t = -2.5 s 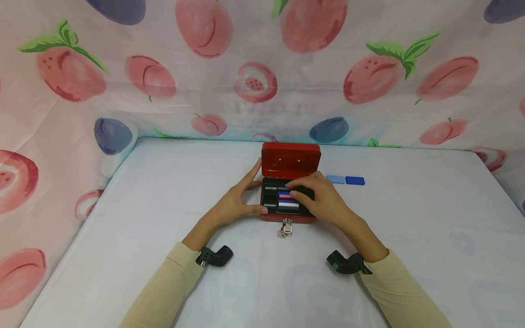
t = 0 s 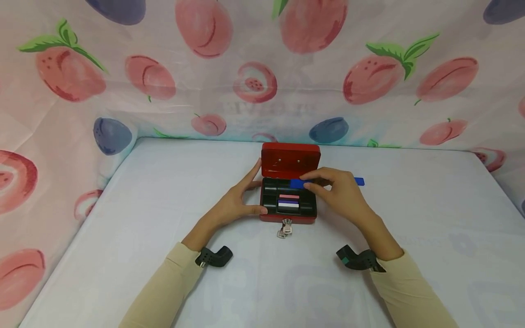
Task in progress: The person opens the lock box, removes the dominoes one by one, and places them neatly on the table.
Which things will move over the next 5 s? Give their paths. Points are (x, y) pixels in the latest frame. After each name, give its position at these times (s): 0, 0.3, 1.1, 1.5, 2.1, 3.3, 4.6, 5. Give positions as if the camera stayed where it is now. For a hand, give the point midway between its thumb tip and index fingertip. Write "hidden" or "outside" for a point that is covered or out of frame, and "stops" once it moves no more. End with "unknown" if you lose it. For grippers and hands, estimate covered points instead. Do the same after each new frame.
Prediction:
dark blue domino: (299, 184) (307, 181) (334, 174) (335, 183) (336, 190) stops
right hand: (304, 183) (314, 180) (340, 176) (342, 183) (341, 189) stops

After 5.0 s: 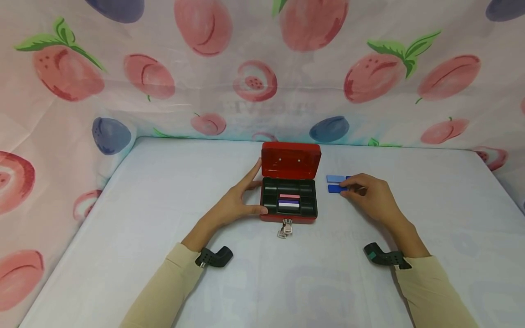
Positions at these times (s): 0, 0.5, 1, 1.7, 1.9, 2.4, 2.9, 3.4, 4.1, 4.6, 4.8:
right hand: (344, 191) (344, 191) (344, 191) (344, 188) (346, 186) (339, 181) (319, 179) (298, 187) (291, 195) stops

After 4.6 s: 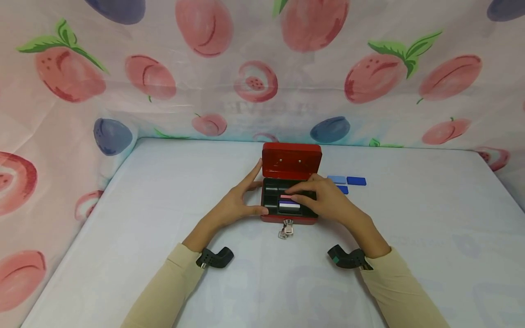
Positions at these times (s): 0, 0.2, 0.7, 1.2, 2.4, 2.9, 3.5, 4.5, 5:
pink domino: (290, 196) (290, 197) (290, 198) (290, 197) (303, 184) (325, 177) (347, 177) (361, 182) (362, 187)
right hand: (291, 198) (291, 198) (291, 198) (291, 199) (306, 184) (329, 177) (351, 176) (365, 182) (366, 186)

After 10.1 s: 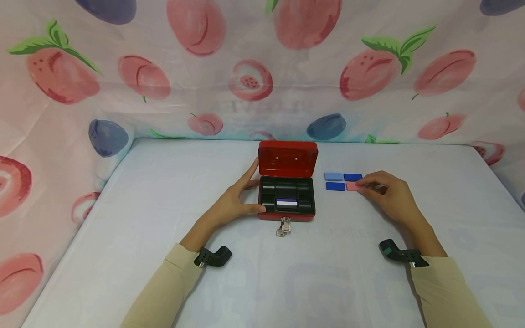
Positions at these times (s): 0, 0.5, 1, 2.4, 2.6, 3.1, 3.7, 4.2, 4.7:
right hand: (360, 187) (360, 187) (363, 182) (302, 189) (297, 197) (291, 203) (289, 206) stops

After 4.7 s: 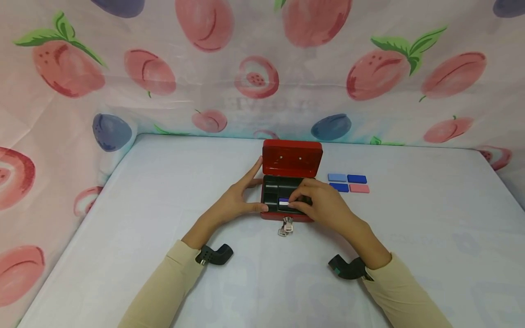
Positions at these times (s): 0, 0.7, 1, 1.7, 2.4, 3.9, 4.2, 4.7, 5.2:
white domino: (287, 202) (287, 201) (288, 199) (294, 197) (299, 196) (332, 188) (339, 193) (340, 200) (341, 201)
right hand: (292, 206) (293, 204) (296, 200) (301, 199) (303, 199) (338, 193) (346, 197) (347, 202) (347, 203)

